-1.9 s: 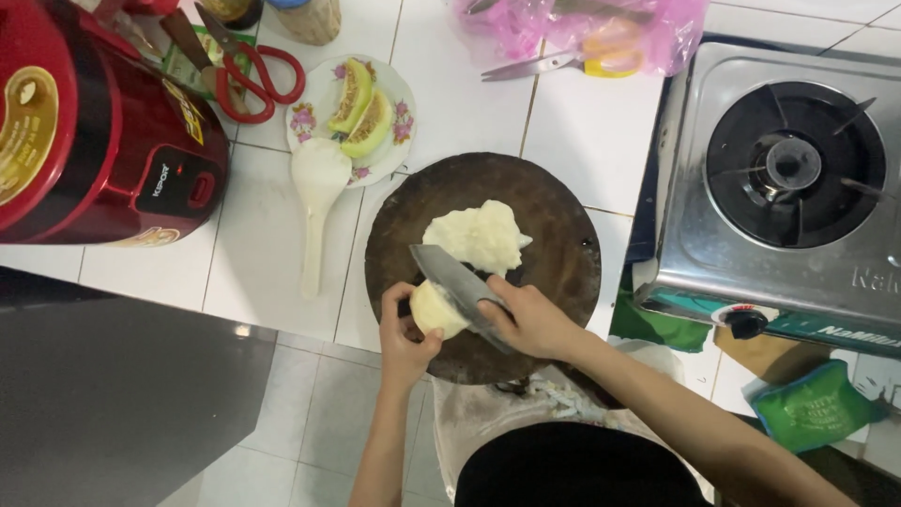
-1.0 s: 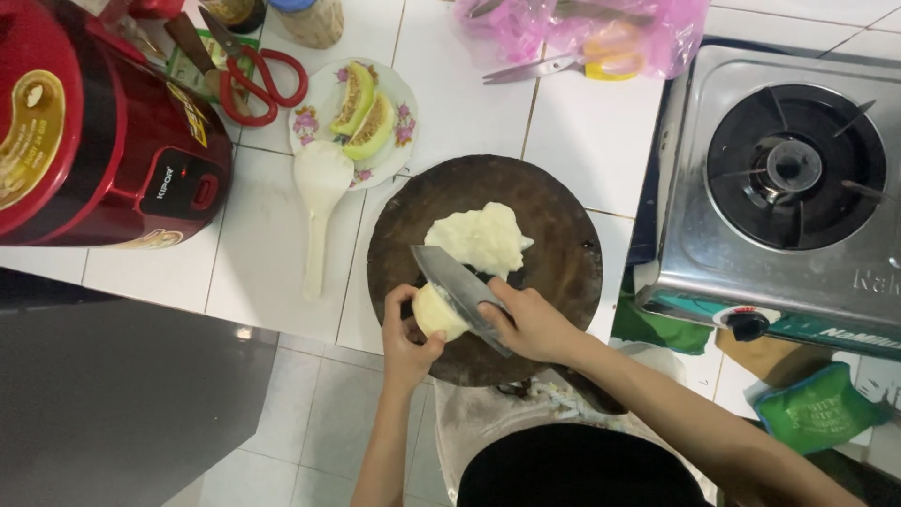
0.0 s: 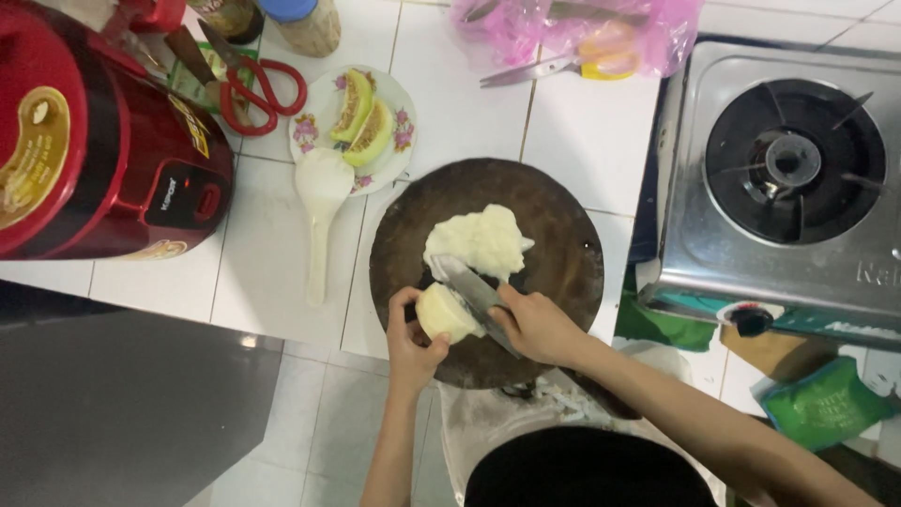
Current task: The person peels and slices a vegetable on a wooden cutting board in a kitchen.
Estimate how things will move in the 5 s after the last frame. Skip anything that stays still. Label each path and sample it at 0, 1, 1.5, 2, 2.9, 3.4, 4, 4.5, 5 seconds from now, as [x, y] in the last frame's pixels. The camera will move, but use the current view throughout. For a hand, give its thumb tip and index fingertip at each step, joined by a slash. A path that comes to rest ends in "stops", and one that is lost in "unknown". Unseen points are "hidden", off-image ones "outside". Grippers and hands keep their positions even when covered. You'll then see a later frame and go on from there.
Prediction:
large kitchen knife: [480, 297] [464, 289] [478, 295] [466, 293] [470, 291] [475, 292] [501, 261] [481, 284] [472, 281]
peeled pale vegetable chunk: [445, 314] [440, 314] [447, 312] [443, 315] [442, 312] [447, 311] [438, 308] [424, 311] [426, 315]
left hand: [446, 331]/[420, 294] [446, 330]/[420, 294] [448, 330]/[422, 293] [448, 331]/[419, 294] [447, 330]/[419, 292] [448, 329]/[421, 293] [440, 325]/[413, 290] [422, 323]/[396, 293] [425, 328]/[399, 298]
right hand: [491, 312]/[505, 306] [480, 311]/[496, 302] [488, 311]/[504, 304] [484, 314]/[499, 306] [488, 314]/[502, 308] [488, 306]/[503, 301] [513, 272]/[523, 272] [502, 312]/[505, 288] [497, 305]/[501, 287]

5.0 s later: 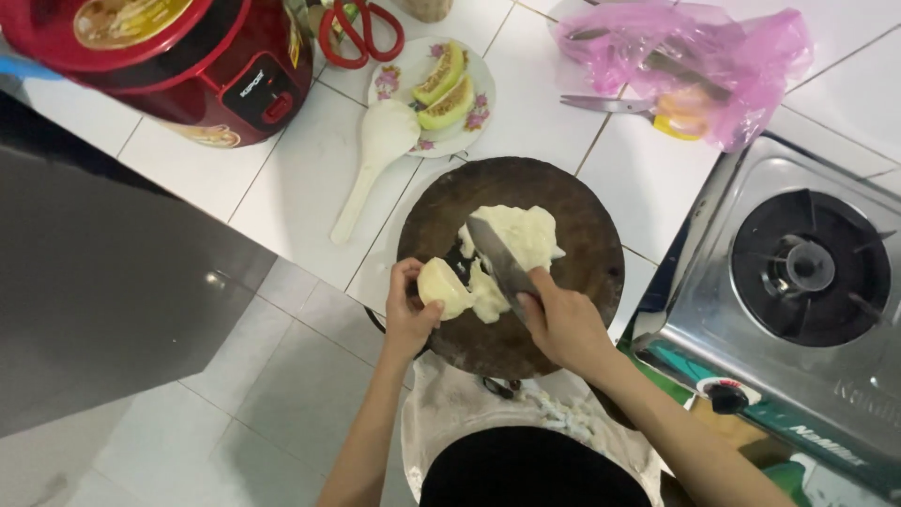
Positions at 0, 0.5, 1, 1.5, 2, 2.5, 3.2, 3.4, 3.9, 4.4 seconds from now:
large kitchen knife: [507, 269] [498, 275] [494, 270] [496, 271] [483, 277] [490, 278] [494, 275] [497, 273] [495, 270] [490, 269]
right hand: [523, 298]/[532, 283] [512, 302]/[522, 288] [509, 302]/[518, 286] [510, 302]/[519, 290] [498, 304]/[507, 289] [508, 307]/[516, 293] [511, 302]/[523, 291] [513, 300]/[524, 287] stops

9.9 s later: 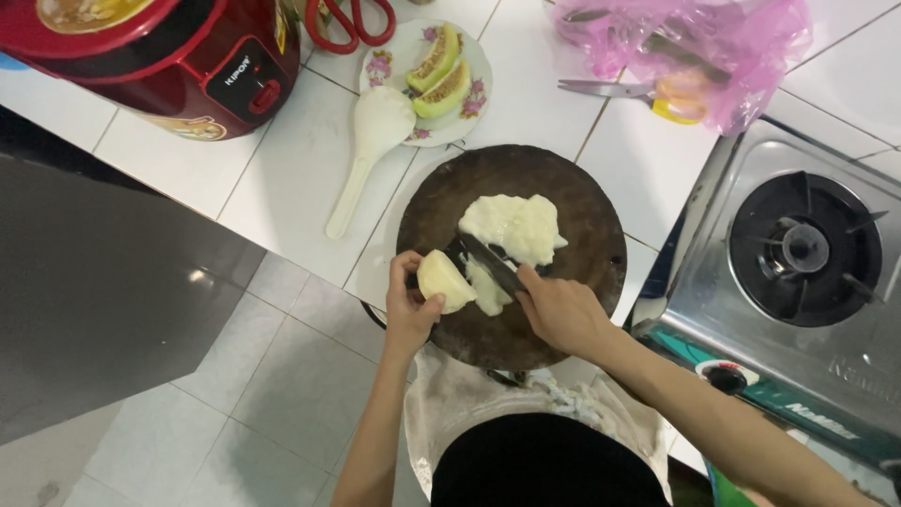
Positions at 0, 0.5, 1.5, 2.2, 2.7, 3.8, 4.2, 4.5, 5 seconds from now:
large kitchen knife: [500, 272] [503, 264] [524, 266] [481, 270] [480, 252] [478, 262] [478, 264] [473, 264] [478, 256]
peeled pale vegetable chunk: [443, 282] [443, 282] [433, 273] [420, 248] [420, 243] stops
left hand: [442, 293]/[422, 259] [441, 291]/[421, 258] [427, 283]/[406, 252] [416, 268]/[400, 226] [416, 260]/[401, 218] stops
right hand: [521, 296]/[528, 282] [519, 293]/[530, 280] [527, 284]/[544, 275] [466, 299]/[483, 301] [462, 282]/[479, 284] [467, 289]/[487, 289] [466, 294]/[491, 289] [463, 293]/[482, 296] [467, 287]/[484, 292]

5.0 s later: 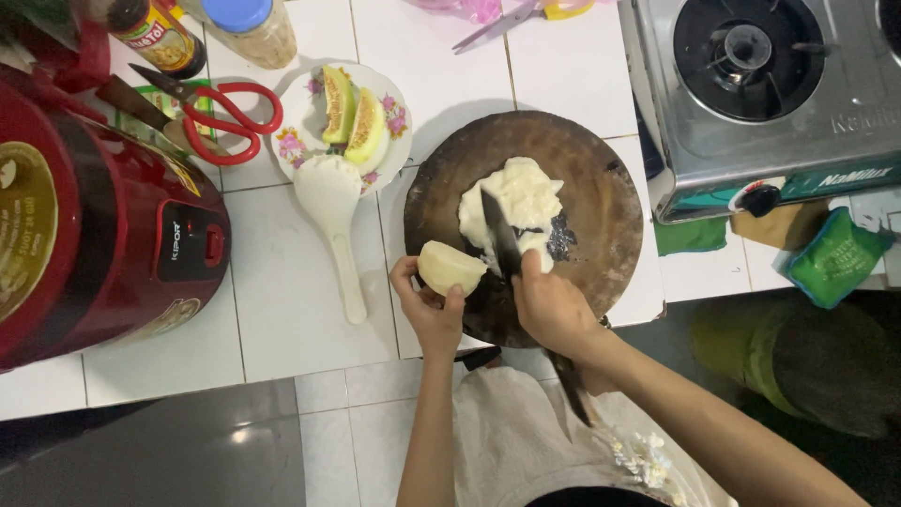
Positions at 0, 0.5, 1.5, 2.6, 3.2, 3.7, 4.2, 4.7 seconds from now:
large kitchen knife: [505, 248] [501, 261] [511, 260] [528, 255] [526, 267] [535, 263] [533, 264] [555, 300]
right hand: [516, 279]/[532, 273] [516, 290]/[529, 279] [524, 284]/[539, 272] [546, 282]/[555, 268] [546, 289]/[554, 277] [555, 290]/[564, 280] [559, 289]/[565, 274] [605, 311]/[581, 292]

